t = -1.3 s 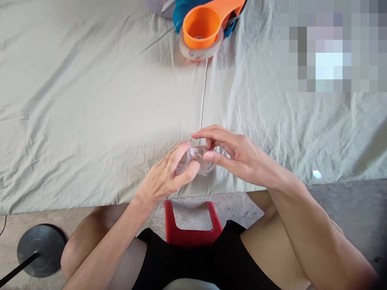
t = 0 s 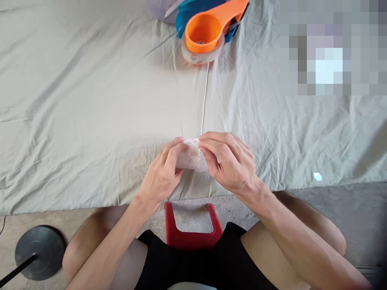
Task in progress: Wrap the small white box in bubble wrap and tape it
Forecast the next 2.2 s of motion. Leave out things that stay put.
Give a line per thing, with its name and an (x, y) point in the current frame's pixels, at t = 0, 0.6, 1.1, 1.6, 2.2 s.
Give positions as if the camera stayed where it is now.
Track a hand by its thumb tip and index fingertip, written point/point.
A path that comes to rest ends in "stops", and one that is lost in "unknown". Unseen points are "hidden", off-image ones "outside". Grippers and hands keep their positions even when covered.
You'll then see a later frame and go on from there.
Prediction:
small bubble-wrapped box: (192, 155) (188, 146) stops
left hand: (177, 159)/(189, 145) (182, 154)/(183, 137) (182, 152)/(183, 127) (187, 154)/(188, 126) (175, 134)/(177, 133)
right hand: (204, 142)/(197, 149) (205, 155)/(193, 159) (205, 156)/(195, 162) (198, 156)/(195, 162) (199, 158)/(197, 171)

